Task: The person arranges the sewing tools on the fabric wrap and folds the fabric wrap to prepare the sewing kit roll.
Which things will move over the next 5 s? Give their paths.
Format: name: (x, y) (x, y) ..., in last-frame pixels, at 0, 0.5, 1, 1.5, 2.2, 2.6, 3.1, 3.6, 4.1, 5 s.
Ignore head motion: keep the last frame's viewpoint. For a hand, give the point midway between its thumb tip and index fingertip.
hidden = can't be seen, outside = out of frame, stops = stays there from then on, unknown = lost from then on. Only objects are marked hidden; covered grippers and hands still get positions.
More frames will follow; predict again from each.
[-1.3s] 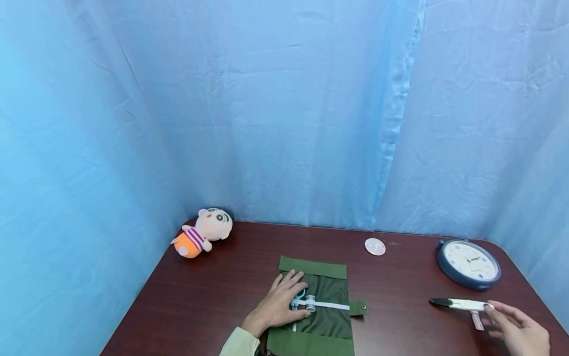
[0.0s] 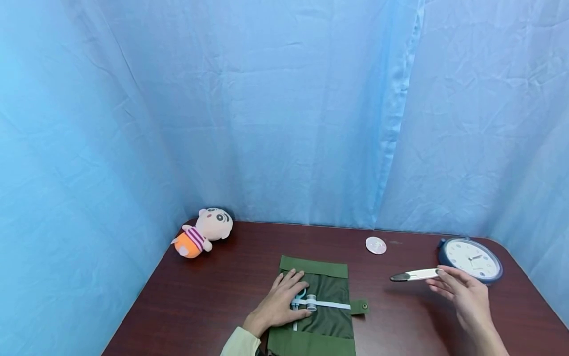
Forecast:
white thread snips with black tip: (417, 275) (388, 271) (362, 275) (345, 280) (336, 285) (334, 287) (332, 287) (329, 287) (325, 288) (323, 293)
right hand: (438, 265) (409, 258) (379, 260) (363, 265) (352, 268) (348, 270) (342, 269) (337, 266) (333, 266) (327, 270)

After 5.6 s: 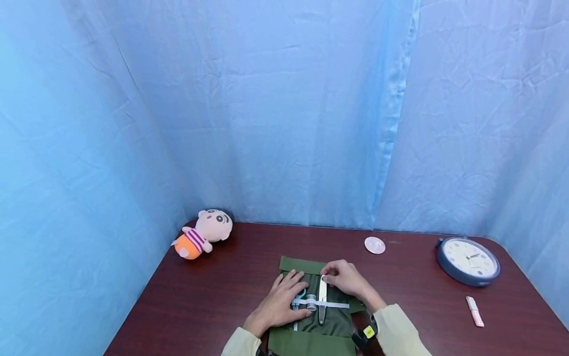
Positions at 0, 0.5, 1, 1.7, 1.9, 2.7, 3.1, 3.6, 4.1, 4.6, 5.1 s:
right hand: (326, 275) (326, 278) (325, 281) (327, 278) (330, 274) (353, 274) (365, 277) (382, 281) (397, 282) (422, 280) (450, 280)

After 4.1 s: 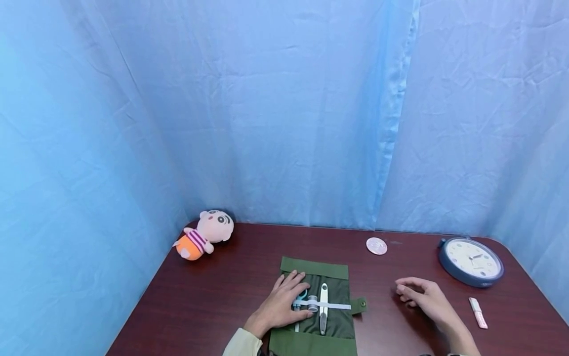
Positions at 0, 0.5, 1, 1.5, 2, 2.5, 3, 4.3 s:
right hand: (399, 282) (424, 280) (453, 280) (481, 288) (483, 301) (477, 304) (473, 303) (487, 297)

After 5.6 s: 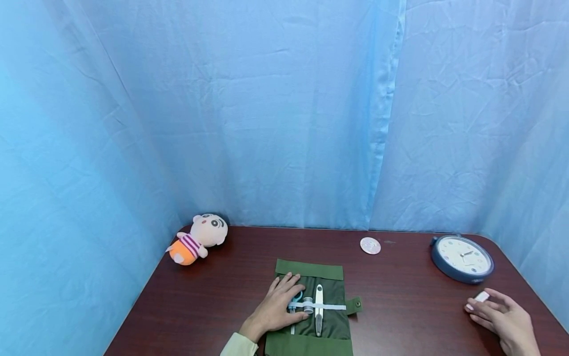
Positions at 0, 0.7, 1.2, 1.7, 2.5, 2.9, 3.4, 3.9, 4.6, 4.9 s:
small white needle packet: (477, 301) (472, 297) (457, 290) (436, 282) (402, 276) (395, 274) (386, 273) (375, 271) (354, 273) (347, 275)
right hand: (477, 288) (471, 288) (456, 282) (435, 276) (403, 271) (397, 268) (388, 264) (377, 263) (356, 265) (349, 268)

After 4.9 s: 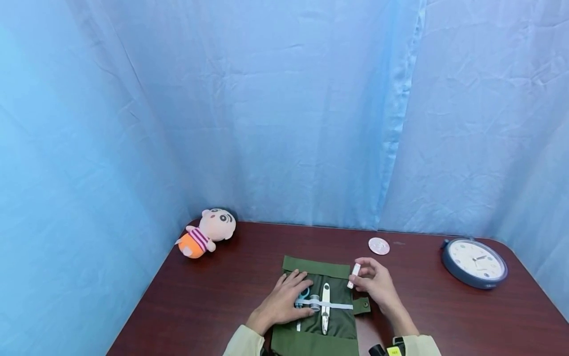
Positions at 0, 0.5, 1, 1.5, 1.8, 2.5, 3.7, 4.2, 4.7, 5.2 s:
small white needle packet: (354, 275) (347, 280) (348, 281) (347, 282) (347, 284) (346, 285) (342, 291) stops
left hand: (318, 294) (326, 294) (340, 298) (344, 307) (341, 305) stops
right hand: (356, 268) (350, 273) (350, 275) (350, 276) (349, 277) (350, 279) (345, 283) stops

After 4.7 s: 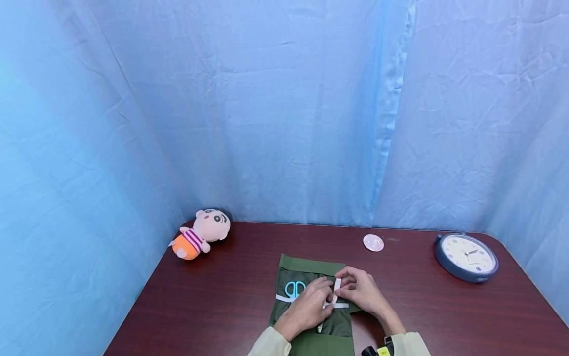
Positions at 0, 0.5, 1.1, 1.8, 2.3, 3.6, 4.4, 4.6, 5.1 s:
small white needle packet: (336, 290) (335, 291) (334, 291) (333, 291) (333, 292) (331, 295) (331, 299) stops
left hand: (335, 301) (335, 301) (333, 301) (335, 299) (311, 278) (293, 282) stops

